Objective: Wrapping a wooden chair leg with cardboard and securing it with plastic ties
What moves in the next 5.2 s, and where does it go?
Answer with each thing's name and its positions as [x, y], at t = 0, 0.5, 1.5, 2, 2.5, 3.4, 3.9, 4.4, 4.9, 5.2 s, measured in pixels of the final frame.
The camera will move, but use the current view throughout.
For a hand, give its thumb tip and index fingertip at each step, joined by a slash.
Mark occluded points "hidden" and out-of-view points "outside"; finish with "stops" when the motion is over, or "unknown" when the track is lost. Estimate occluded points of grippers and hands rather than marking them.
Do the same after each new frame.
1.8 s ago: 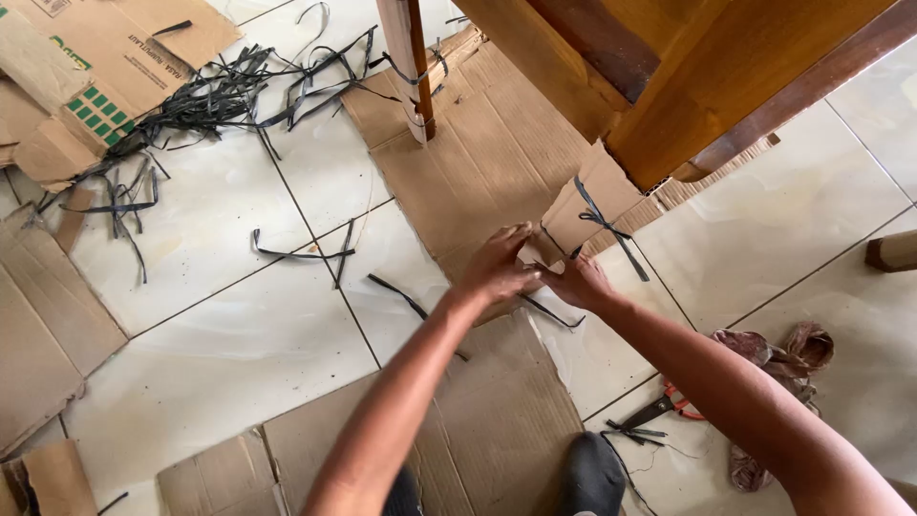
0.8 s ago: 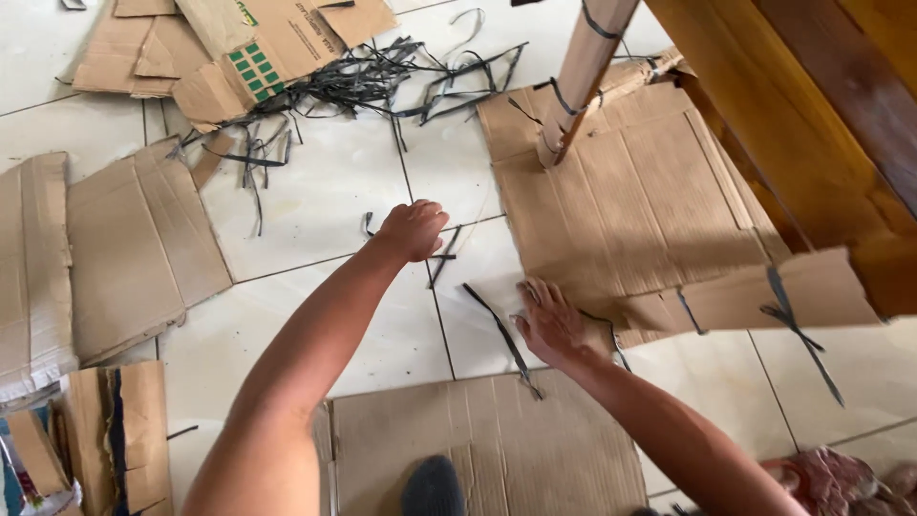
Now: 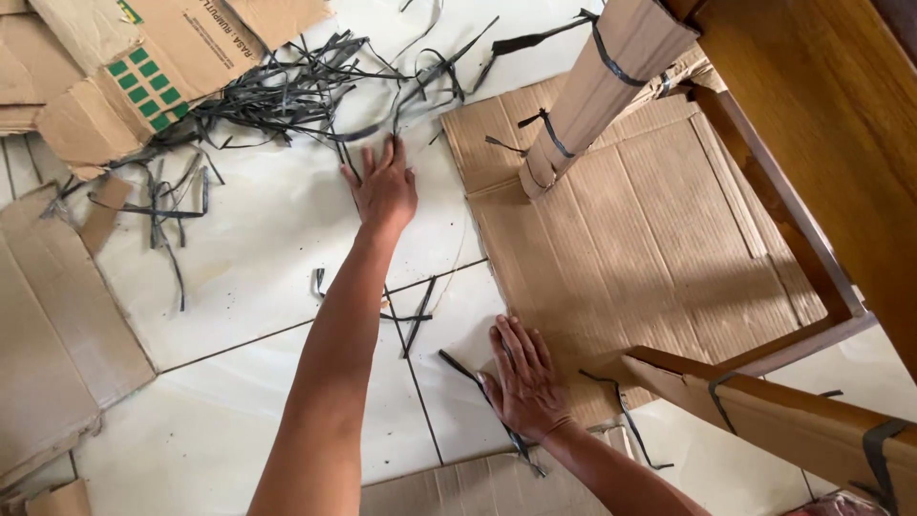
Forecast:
black plastic tie: [415, 93] [482, 247] [519, 313] [547, 308] [603, 349] [751, 341] [663, 326] [626, 279] [622, 296] [646, 334]
long black plastic tie: hidden [501, 200] [503, 247] stops
left hand: [410, 174]/[395, 140] [477, 308]/[484, 303] [465, 290]/[481, 280] [518, 313]/[521, 316] [591, 346]/[573, 346] [591, 288]/[586, 289] [630, 340]/[649, 302] [596, 296]/[646, 274] [604, 298]/[595, 304] [618, 325]/[613, 328]
right hand: [482, 375]/[495, 327] [512, 332]/[515, 306] [548, 326]/[542, 345] [564, 335]/[569, 325] [625, 360]/[624, 358] [748, 361]/[745, 353] [669, 319]/[664, 325] [663, 322]/[673, 319] [677, 327]/[688, 330] [665, 356]/[662, 351]

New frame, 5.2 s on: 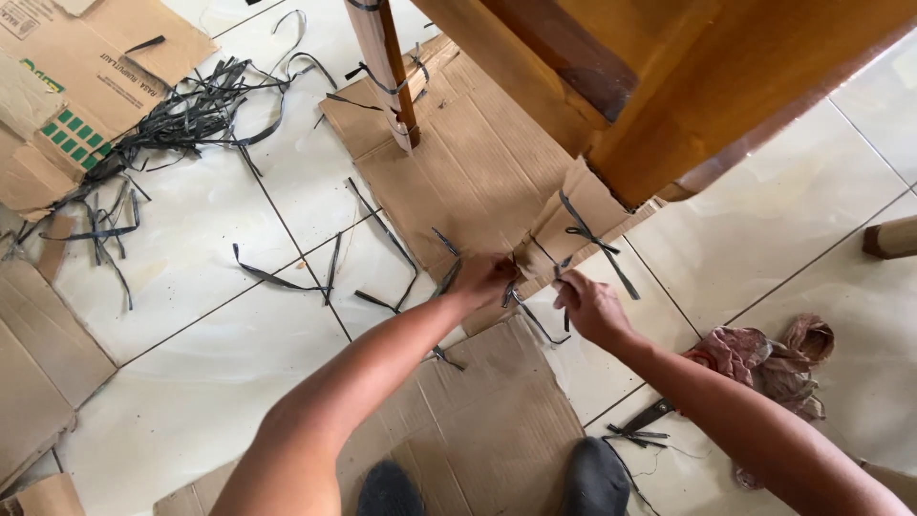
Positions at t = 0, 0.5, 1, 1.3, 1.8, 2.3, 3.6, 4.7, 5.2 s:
black plastic tie: [542, 277] [525, 277] [526, 279] [530, 280] stops
left hand: [516, 275]/[516, 280] [523, 270]/[525, 279] [540, 283]/[532, 282] [532, 288]/[527, 283] [536, 309]/[533, 311] [524, 291]/[521, 288] [529, 297]/[528, 298] [527, 275]/[531, 280] [531, 300]/[532, 293]
right hand: [559, 292]/[556, 288] [530, 299]/[528, 296] [530, 313]/[527, 310] [546, 291]/[538, 284] [531, 288]/[528, 291] [526, 307]/[528, 302] [552, 308]/[542, 291] [543, 290]/[540, 290] [542, 295]/[540, 289]

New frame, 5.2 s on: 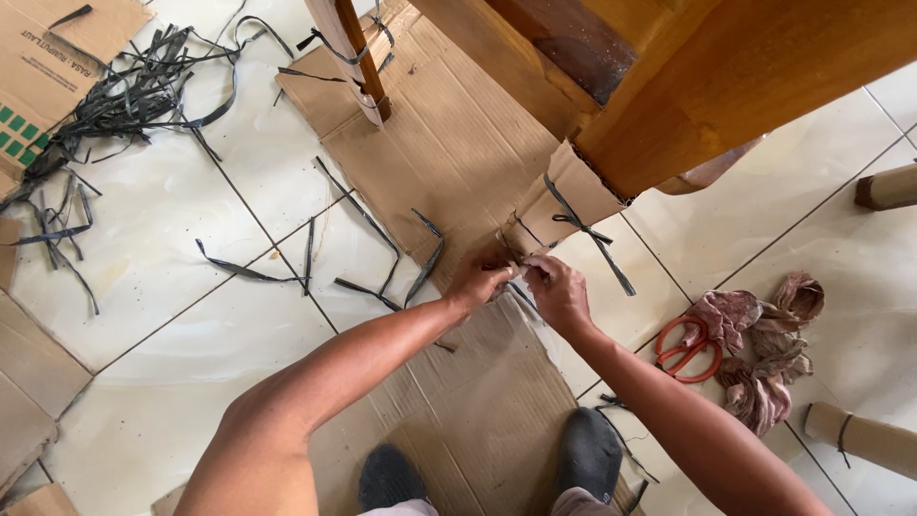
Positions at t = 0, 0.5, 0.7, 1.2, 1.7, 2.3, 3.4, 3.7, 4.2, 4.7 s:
left hand: [517, 277]/[517, 270] [511, 268]/[505, 271] [512, 263]/[507, 268] [502, 258]/[498, 267] [531, 272]/[517, 278] [516, 280]/[516, 278] [516, 272]/[510, 277] [520, 265]/[513, 277] [522, 272]/[520, 279] [525, 278]/[526, 277]
right hand: [528, 271]/[525, 265] [525, 277]/[525, 262] [532, 272]/[530, 267] [549, 257]/[550, 254] [545, 262]/[546, 260] [541, 261]/[544, 262] [547, 270]/[543, 271] [547, 276]/[540, 273] [536, 290]/[524, 285] [525, 260]/[528, 258]

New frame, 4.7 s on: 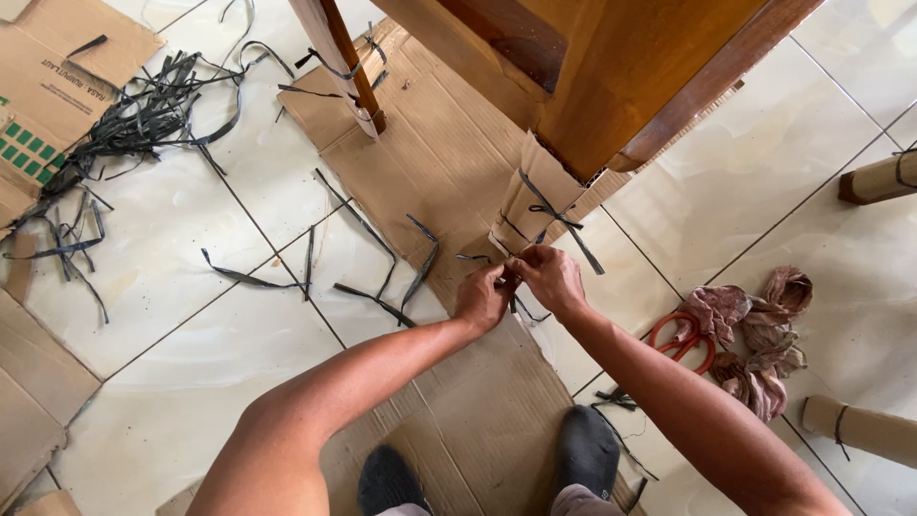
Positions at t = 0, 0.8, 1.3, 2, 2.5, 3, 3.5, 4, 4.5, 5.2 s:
left hand: [514, 282]/[515, 281] [503, 277]/[506, 275] [505, 268]/[508, 263] [511, 258]/[511, 255] [508, 256]/[511, 263] [509, 259]/[508, 271] [509, 261]/[514, 267] stops

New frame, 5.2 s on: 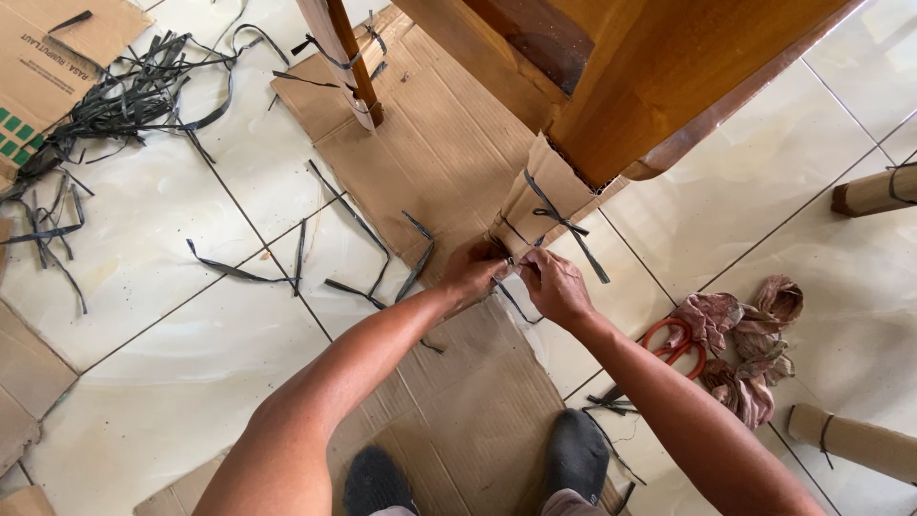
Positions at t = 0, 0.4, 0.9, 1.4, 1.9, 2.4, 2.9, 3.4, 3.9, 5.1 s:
wooden chair: [605, 72] [605, 72] [605, 72] [605, 72] [605, 72] [605, 72] [583, 12] [583, 7] [551, 2] [571, 31]
large flat cardboard sheet: [430, 155] [430, 155] [430, 155] [430, 155] [430, 155] [430, 155] [430, 155] [430, 155] [490, 129] [514, 155]
black plastic tie: [512, 261] [515, 258] [512, 259] [509, 258] [507, 254] [502, 252] [371, 199] stops
left hand: [509, 267]/[508, 266] [504, 256]/[499, 259] [504, 258]/[500, 252] [504, 255]/[500, 257] [500, 256]/[500, 252] [499, 251]/[490, 238] [530, 227]/[504, 165] [562, 207]/[513, 142] [493, 186]/[463, 94] [358, 161]/[336, 157]
right hand: [521, 270]/[524, 262] [521, 272]/[525, 268] [523, 271]/[528, 271] [516, 269]/[526, 276] [511, 270]/[521, 281] [547, 247]/[552, 244] [623, 149]/[626, 100] [604, 154]/[612, 127] [592, 136]/[594, 104] [556, 188]/[577, 174]

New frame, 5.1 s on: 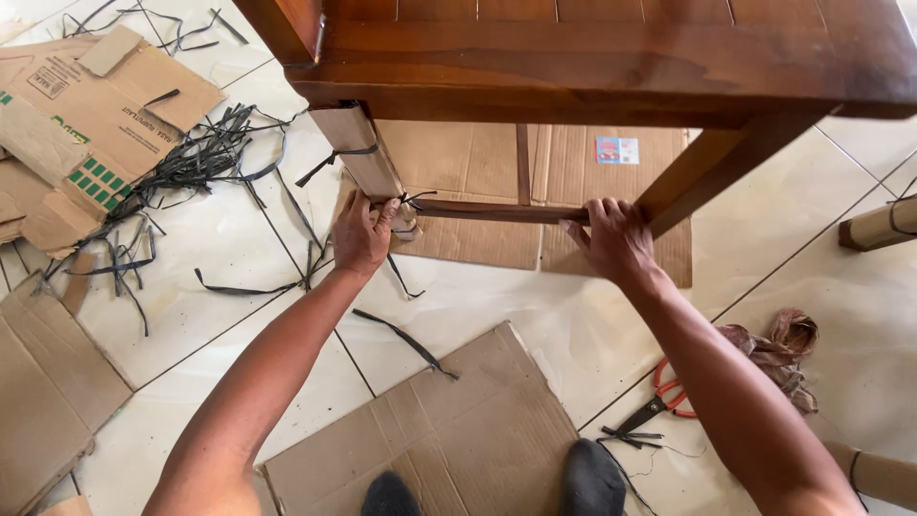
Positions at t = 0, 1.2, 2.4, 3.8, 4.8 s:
wooden chair: [573, 93] [576, 126] [423, 236] stops
large flat cardboard sheet: [530, 193] [382, 276] stops
short bent black plastic tie: [401, 280] [353, 294] [272, 377] stops
black plastic tie with frayed end: [407, 340] [410, 351] [245, 314] stops
curled cardboard strip: hidden outside outside [270, 441] [457, 326]
left hand: [396, 200]/[379, 197] [356, 342]/[370, 322] [233, 512]/[211, 509] [268, 485]/[277, 468] [410, 336]/[413, 330]
right hand: [570, 224]/[589, 212] [562, 264]/[586, 233] [535, 321]/[524, 298] [372, 431]/[374, 426] [483, 337]/[485, 318]

